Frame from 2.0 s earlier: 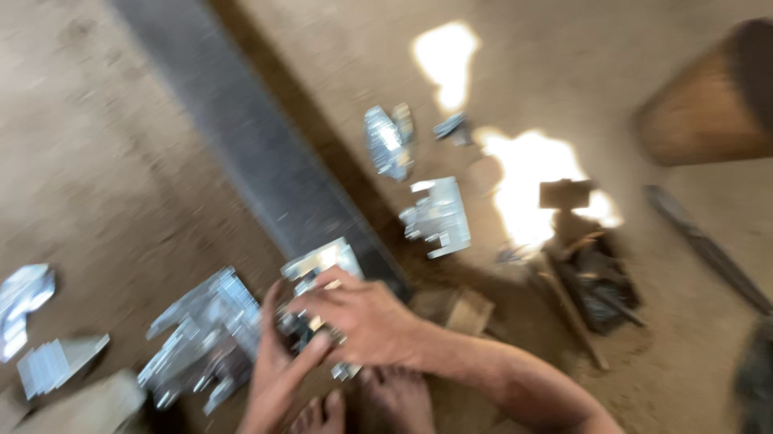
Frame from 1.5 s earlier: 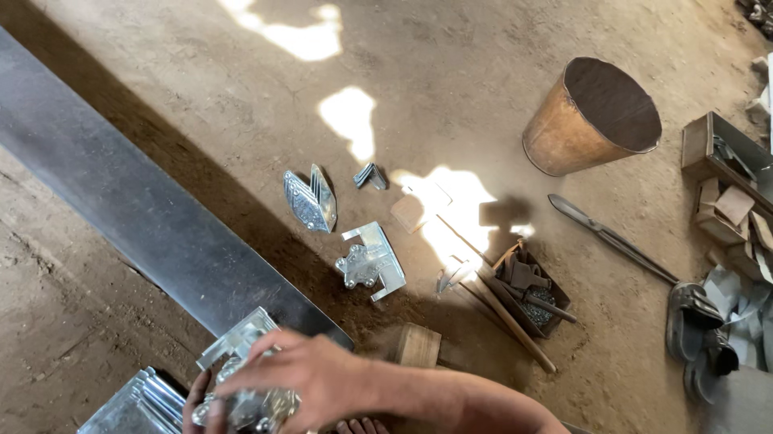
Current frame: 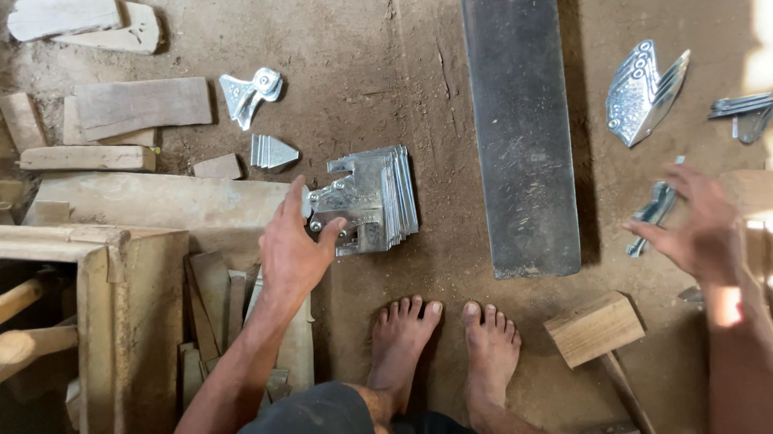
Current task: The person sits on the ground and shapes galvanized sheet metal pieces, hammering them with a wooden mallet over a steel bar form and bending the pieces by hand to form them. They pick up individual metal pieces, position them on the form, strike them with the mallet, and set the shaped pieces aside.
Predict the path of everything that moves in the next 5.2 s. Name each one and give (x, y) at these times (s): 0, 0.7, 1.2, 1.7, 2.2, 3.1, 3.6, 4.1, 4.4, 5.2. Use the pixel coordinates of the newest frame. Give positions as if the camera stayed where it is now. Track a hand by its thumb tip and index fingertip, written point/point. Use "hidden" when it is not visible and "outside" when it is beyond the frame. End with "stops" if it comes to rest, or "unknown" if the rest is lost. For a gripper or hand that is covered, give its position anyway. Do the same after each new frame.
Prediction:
small bunch of notched metal plates: (655, 209) (545, 240) (543, 240) (556, 243) (543, 240) (549, 246) (542, 241) (531, 236) (532, 235) (543, 233)
embossed notched metal plate: hidden hidden (495, 232) (356, 204) (367, 196) stops
left hand: (340, 224)/(296, 181) (550, 265)/(527, 178) (486, 234)/(494, 186) (334, 203)/(333, 173) (517, 272)/(516, 194) (528, 333)/(547, 232) (490, 296)/(500, 259) (499, 302)/(510, 219) (493, 266)/(501, 206) (511, 256)/(513, 209)
right hand: (616, 223)/(653, 164) (514, 285)/(543, 214) (515, 289)/(547, 213) (541, 296)/(590, 221) (515, 295)/(553, 218) (516, 316)/(573, 229) (525, 305)/(568, 232) (515, 298)/(570, 211) (506, 293)/(557, 196) (514, 272)/(544, 208)

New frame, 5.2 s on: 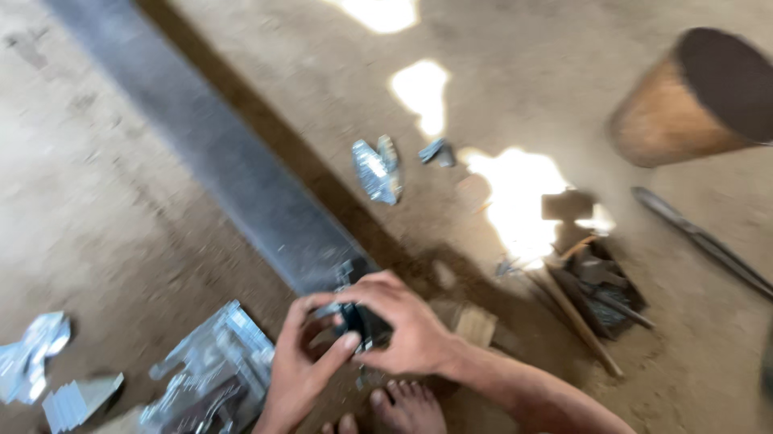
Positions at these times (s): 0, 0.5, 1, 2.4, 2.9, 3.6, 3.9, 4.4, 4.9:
large stack of notched metal plates: (211, 374) (211, 374) (211, 374) (211, 374) (211, 374) (211, 374) (219, 361) (240, 338) (260, 333)
small bunch of notched metal plates: (354, 311) (358, 321) (370, 317) (325, 331) (200, 403) (206, 398) hidden hidden hidden
left hand: (353, 341)/(335, 302) (341, 339)/(324, 294) (315, 330)/(306, 295) (306, 346)/(289, 323) (178, 422)/(124, 409) outside outside/(166, 422) (210, 413)/(183, 403) (247, 376)/(232, 377)
right hand: (355, 355)/(339, 295) (366, 361)/(348, 301) (368, 344)/(357, 274) (360, 358)/(352, 326) (422, 417)/(417, 406) (398, 413)/(402, 408) (394, 410)/(401, 407) (392, 407)/(396, 403) (388, 398)/(385, 393)

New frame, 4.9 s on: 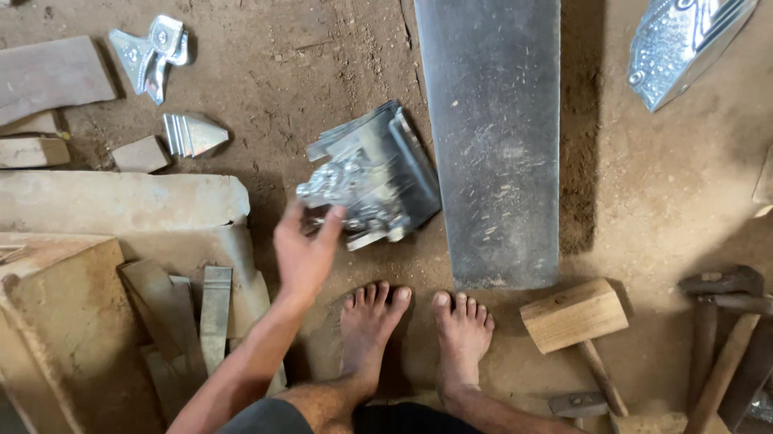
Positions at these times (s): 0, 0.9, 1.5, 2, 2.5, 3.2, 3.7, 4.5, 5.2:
light wooden mallet: (575, 318) (575, 318) hidden hidden (671, 404) (671, 286) (635, 294) (635, 294) (687, 258)
darker wooden mallet: (765, 181) (765, 181) (765, 181) (765, 181) (765, 181) (765, 181) (765, 181) (582, 324) (574, 318)
left hand: (340, 205)/(326, 192) outside outside outside outside (433, 331)/(441, 281) (424, 328)/(435, 282) (447, 342)/(435, 278) (446, 331)/(425, 272)
right hand: (453, 298)/(453, 290) (456, 366)/(447, 343) unknown

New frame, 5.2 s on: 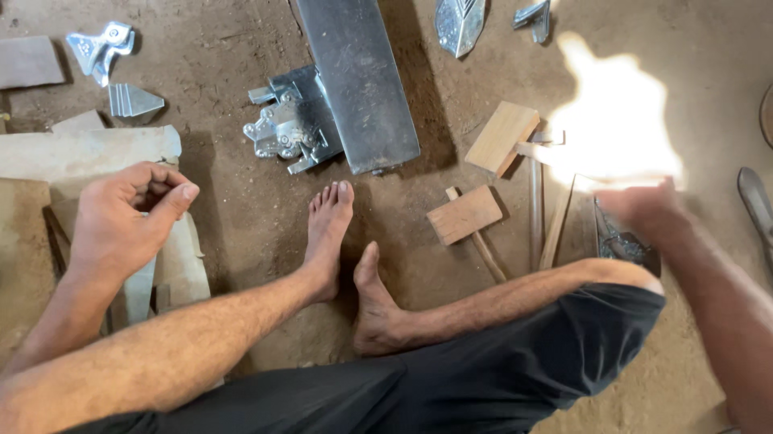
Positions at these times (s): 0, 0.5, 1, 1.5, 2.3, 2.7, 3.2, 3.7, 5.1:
light wooden mallet: (504, 140) (503, 134) (466, 154) (469, 181) (464, 125) (462, 138) (487, 130) (461, 80) (470, 129)
embossed notched metal plate: hidden hidden hidden (288, 110) (356, 105) (362, 108) (360, 114) (358, 117) (355, 121)
left hand: (345, 187)/(333, 180) (274, 153)/(240, 116) (280, 157)/(257, 114) (287, 114)/(266, 104) (341, 103)/(328, 97) (355, 110)/(355, 116) (354, 117)/(350, 123) (351, 120)/(354, 129) (346, 124)/(353, 132)
right hand: (570, 156)/(578, 143) (522, 208)/(519, 208) (481, 230)/(454, 243) (464, 245)/(452, 254) (458, 207)/(458, 216) (448, 208)/(460, 212) (449, 200)/(458, 205) (442, 166)/(445, 174) (464, 213)/(469, 225)

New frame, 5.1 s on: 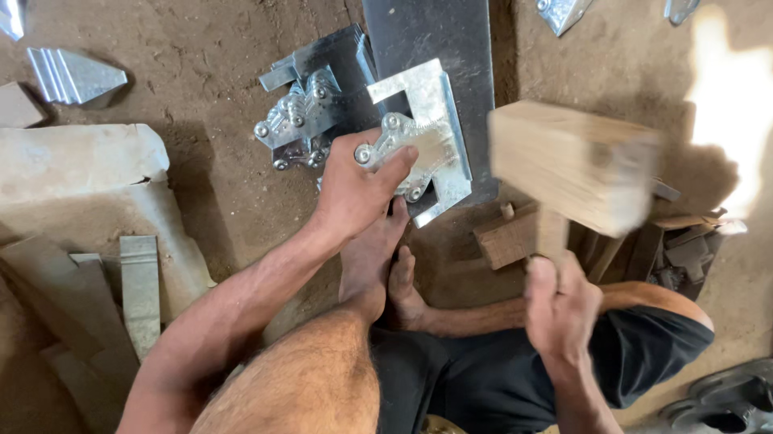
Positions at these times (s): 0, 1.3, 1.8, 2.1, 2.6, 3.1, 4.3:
light wooden mallet: (572, 169) (573, 203) (603, 206) (587, 158) (641, 109) (676, 126) (607, 109)
embossed notched metal plate: (422, 143) (421, 145) (420, 145) (416, 144) (466, 90) (447, 94) (444, 93)
left hand: (411, 152)/(415, 154) (413, 155)/(411, 165) (410, 152)/(410, 161) (406, 153)/(405, 158) (417, 121)/(470, 108) (396, 148)/(441, 120) (396, 146)/(436, 118)
right hand: (539, 268)/(537, 274) (534, 260)/(535, 253) (526, 258)/(534, 255) (529, 227)/(532, 223) (617, 200)/(581, 207) (603, 205)/(574, 219) (577, 174)/(550, 197)

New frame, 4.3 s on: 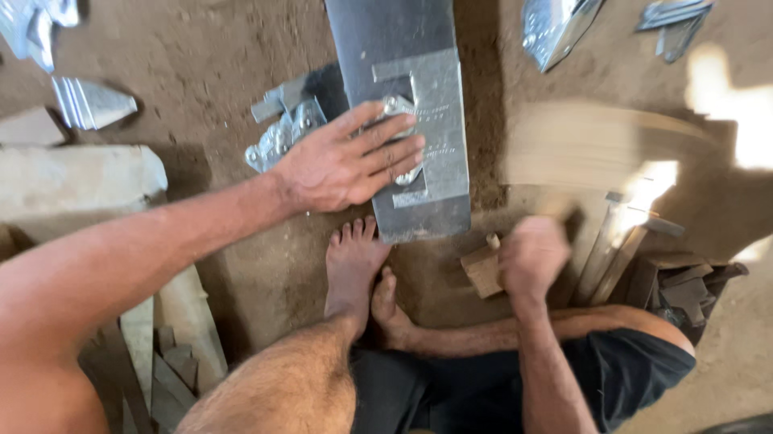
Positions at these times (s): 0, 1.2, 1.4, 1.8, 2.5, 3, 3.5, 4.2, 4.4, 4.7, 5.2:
light wooden mallet: (592, 147) (576, 76) (625, 148) (610, 78) (539, 164) (504, 152) (595, 130) (506, 197) (512, 273) (434, 272) (447, 268)
embossed notched metal plate: (425, 128) (425, 125) (445, 135) (414, 131) (413, 133) (410, 131) (415, 132) (409, 129) (399, 136) (541, 128) (549, 134)
left hand: (379, 175)/(417, 151) (388, 163)/(437, 145) (402, 156)/(412, 149) (390, 136)/(377, 138) (394, 136)/(372, 148) (395, 134)/(377, 146) (395, 132)/(375, 145) (391, 134)/(376, 143) (382, 147)/(370, 153) (441, 152)/(430, 102) (317, 165)/(288, 130)
right hand: (561, 210)/(534, 230) (538, 162)/(526, 182) (534, 219)/(537, 215) (524, 203)/(515, 203) (514, 267)/(505, 265) (504, 250)/(521, 231) (518, 222)/(543, 182) (500, 291)/(514, 269) (502, 339)/(519, 316) (461, 344)/(478, 321) (467, 337)/(481, 322)

